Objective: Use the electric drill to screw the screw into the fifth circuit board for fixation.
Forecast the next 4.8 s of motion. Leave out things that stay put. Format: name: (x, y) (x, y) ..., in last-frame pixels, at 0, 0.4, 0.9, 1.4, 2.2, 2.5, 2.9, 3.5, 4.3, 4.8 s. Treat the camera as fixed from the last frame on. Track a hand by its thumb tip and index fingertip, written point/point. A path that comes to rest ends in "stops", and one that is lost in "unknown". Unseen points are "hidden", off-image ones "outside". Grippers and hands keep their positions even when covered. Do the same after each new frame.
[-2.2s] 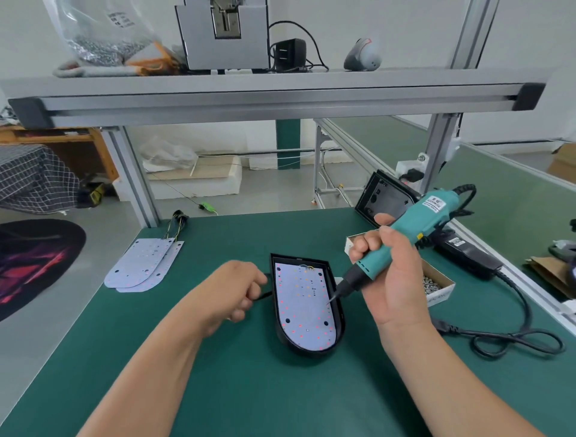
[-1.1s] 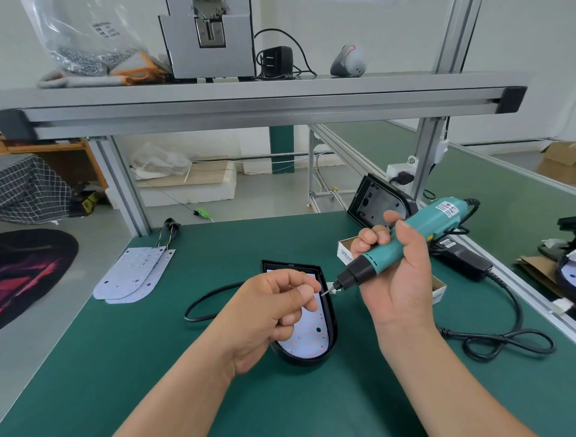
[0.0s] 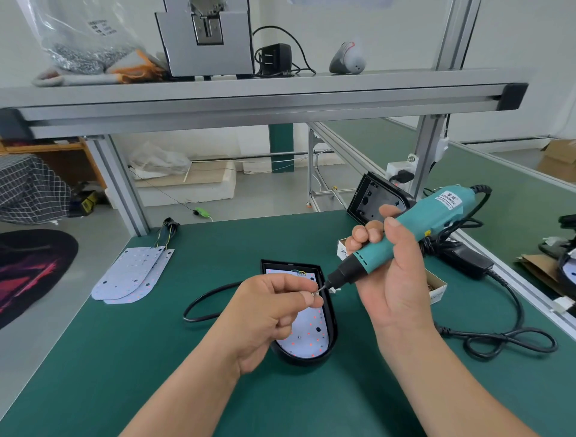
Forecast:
teal electric screwdriver: (402, 233) (395, 237) (399, 242) (405, 240) (389, 235) (377, 231) (375, 230) (394, 234) (391, 241) (397, 236)
black casing with white circuit board and cord: (302, 314) (302, 314) (302, 314) (302, 322) (305, 324) (305, 325) (304, 324) (306, 326) stops
small silver screw: (315, 294) (314, 293) (321, 291) (325, 289) (327, 295) (324, 297) (323, 298) hidden hidden hidden
left hand: (311, 306)/(315, 298) (304, 303)/(308, 289) (266, 262)/(273, 277) (287, 314)/(291, 312) (291, 315)/(287, 303) (290, 314)/(288, 306) (290, 315)/(291, 309) (269, 279)/(266, 297) (282, 277)/(292, 275) (297, 292)/(307, 279)
right hand: (380, 219)/(378, 210) (376, 220)/(373, 217) (381, 222)/(380, 223) (381, 226)/(388, 226) (361, 233)/(369, 224) (346, 236)/(350, 222) (340, 241)/(345, 236) (364, 229)/(365, 211) (369, 229)/(368, 219) (377, 222)/(373, 213)

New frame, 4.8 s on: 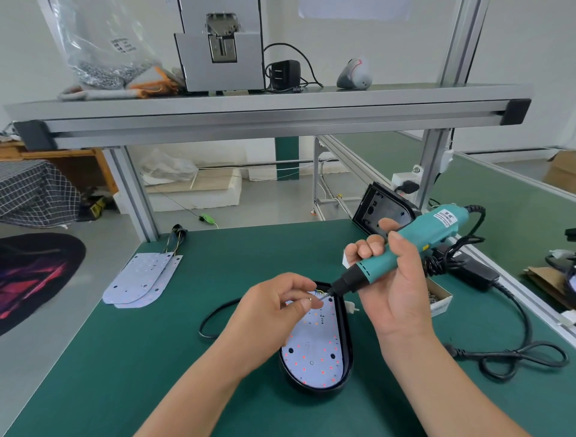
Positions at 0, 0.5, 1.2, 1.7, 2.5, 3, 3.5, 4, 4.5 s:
teal electric screwdriver: (402, 247) (399, 248) (398, 249) (396, 247) (389, 252) (393, 252) (380, 251) (363, 244) (357, 246)
black casing with white circuit board and cord: (314, 337) (314, 337) (314, 337) (314, 337) (314, 337) (324, 343) (333, 350) stops
small silver screw: (311, 300) (314, 303) (313, 303) (313, 301) (312, 299) (315, 298) (306, 309) (303, 309) hidden
left hand: (304, 300)/(313, 287) (308, 300)/(321, 287) (310, 303)/(323, 289) (310, 302)/(319, 290) (304, 298)/(313, 275) (298, 324)/(307, 312) (307, 328)/(312, 311) (306, 327)/(311, 311) (299, 329)/(297, 322)
right hand: (383, 233)/(379, 224) (378, 235)/(376, 226) (377, 237)/(375, 228) (373, 235)/(371, 227) (379, 232)/(372, 230) (379, 233)/(375, 231) (357, 239)/(358, 236) (335, 245)/(338, 233) (319, 261)/(320, 238)

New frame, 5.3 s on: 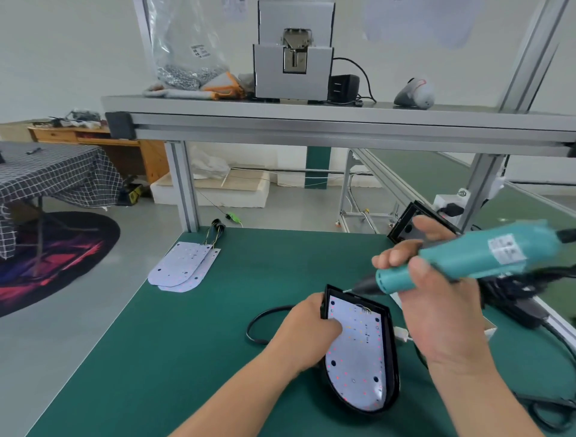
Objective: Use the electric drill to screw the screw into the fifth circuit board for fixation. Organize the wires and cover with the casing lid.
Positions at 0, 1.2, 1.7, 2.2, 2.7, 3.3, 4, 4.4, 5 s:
teal electric screwdriver: (459, 259) (509, 320) (492, 335) (502, 337) (513, 340) stops
black casing with white circuit board and cord: (359, 351) (313, 310) (311, 309) (334, 304) (339, 308) (336, 337) (345, 349) (346, 352) (343, 355)
left hand: (330, 329)/(342, 320) (294, 283)/(291, 298) (292, 289)/(292, 298) (303, 298)/(310, 287) (286, 258)/(323, 283) (325, 289)/(326, 294) (334, 307)/(332, 307) (333, 311)/(322, 307) (316, 324)/(334, 311)
right hand: (404, 260)/(408, 226) (483, 312)/(486, 305) (471, 311)/(481, 305) (454, 274)/(448, 260) (363, 324)/(354, 292) (350, 377)/(337, 321) (335, 286)/(328, 277) (327, 282)/(316, 279) (327, 294)/(329, 300)

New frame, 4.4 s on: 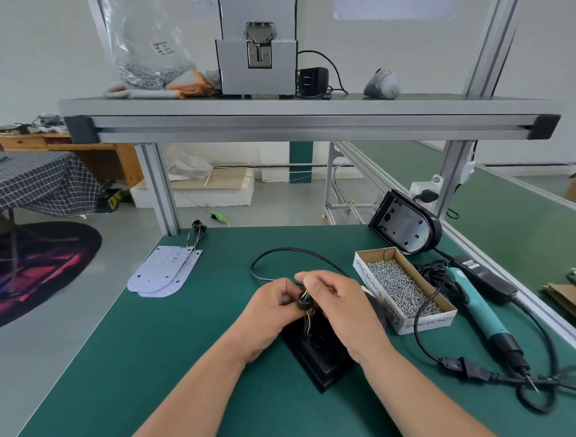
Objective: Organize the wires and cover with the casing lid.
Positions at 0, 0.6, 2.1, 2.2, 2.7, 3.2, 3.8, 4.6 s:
left hand: (313, 304)/(304, 301) (297, 318)/(316, 303) (312, 321)/(323, 331) (312, 322)/(328, 327) (307, 320)/(321, 322) (308, 318)/(320, 317) (307, 324)/(318, 326) (325, 404)/(307, 297)
right hand: (306, 276)/(295, 274) (306, 288)/(308, 294) (321, 284)/(325, 299) (323, 282)/(327, 299) (323, 278)/(326, 297) (311, 289)/(317, 304) (316, 284)/(321, 303) (308, 322)/(302, 317)

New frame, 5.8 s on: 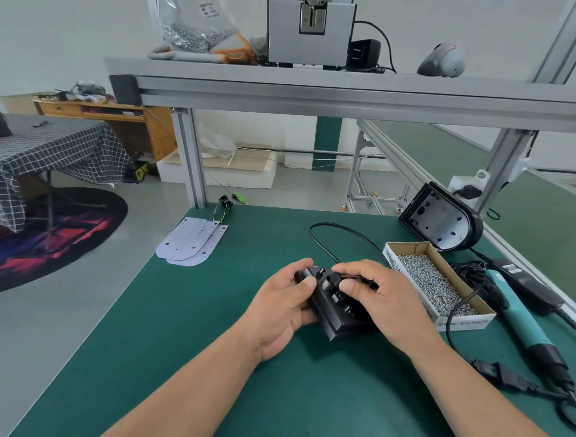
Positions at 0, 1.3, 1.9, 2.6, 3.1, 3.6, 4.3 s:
black casing with white circuit board and cord: (340, 305) (335, 314) (331, 307) (344, 279) (344, 281) (323, 264) (292, 243)
left hand: (313, 281)/(315, 265) (315, 287)/(323, 279) (313, 283)/(323, 278) (326, 284)/(322, 253) (327, 289)/(318, 269) (293, 264)/(293, 270) (272, 259)/(276, 261)
right hand: (341, 283)/(334, 265) (336, 295)/(321, 284) (331, 304)/(321, 271) (351, 301)/(351, 241) (387, 260)/(366, 240) (390, 290)/(372, 271) (353, 316)/(346, 315)

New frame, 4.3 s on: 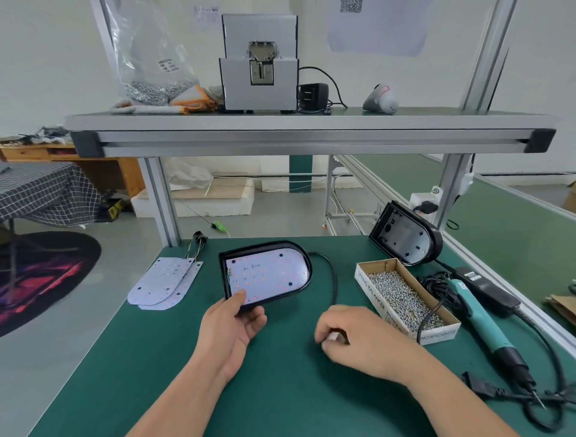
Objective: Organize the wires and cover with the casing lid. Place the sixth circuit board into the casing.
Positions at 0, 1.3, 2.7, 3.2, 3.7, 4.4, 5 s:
black casing with white circuit board and cord: (265, 275) (317, 322) outside outside outside outside hidden
left hand: (246, 293)/(251, 295) (285, 310)/(289, 316) (270, 294)/(288, 301) (266, 295)/(286, 303) (265, 295)/(283, 303) (270, 294)/(289, 304) (272, 292)/(289, 301)
right hand: (329, 343)/(321, 344) (331, 292)/(324, 282) outside outside outside (443, 238)/(444, 235) (435, 233)/(429, 221)

